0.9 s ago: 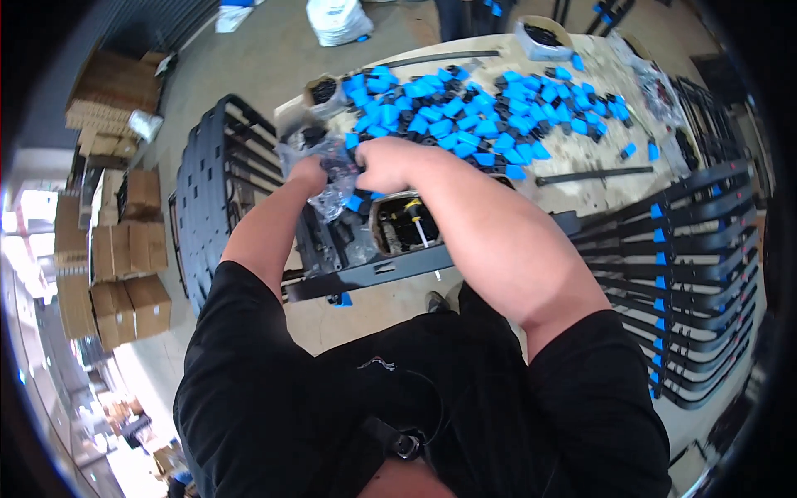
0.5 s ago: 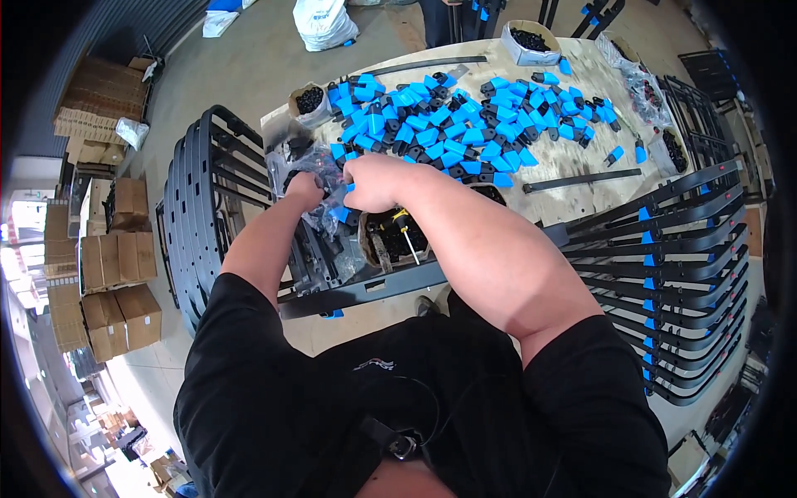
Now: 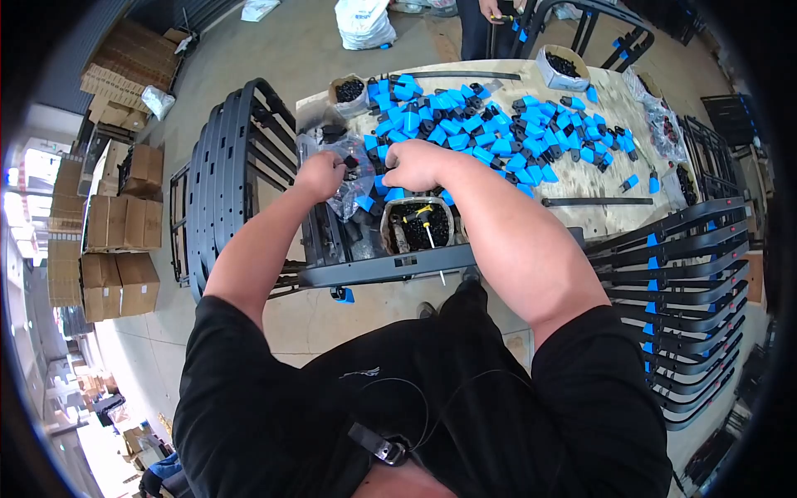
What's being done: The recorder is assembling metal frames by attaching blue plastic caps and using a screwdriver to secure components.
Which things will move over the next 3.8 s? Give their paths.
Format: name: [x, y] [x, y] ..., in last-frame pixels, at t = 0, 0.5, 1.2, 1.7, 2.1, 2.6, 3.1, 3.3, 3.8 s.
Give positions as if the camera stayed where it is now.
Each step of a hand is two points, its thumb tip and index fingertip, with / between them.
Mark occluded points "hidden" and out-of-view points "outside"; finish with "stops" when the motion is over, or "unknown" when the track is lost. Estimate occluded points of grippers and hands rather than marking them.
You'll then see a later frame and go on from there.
small black and red plastic latch: [347, 162] [344, 163] [362, 200] [391, 258] [399, 261] [408, 261] stops
left hand: [340, 169]/[337, 165] [342, 179]/[338, 174] [360, 214]/[357, 200] [391, 269]/[388, 253] [396, 266]/[396, 255] [404, 278]/[406, 264] stops
right hand: [384, 187]/[390, 169] [356, 179]/[353, 168] [382, 189]/[377, 172] [382, 186]/[382, 170] [382, 186]/[383, 172] [382, 183]/[383, 171] [383, 177]/[384, 169] stops

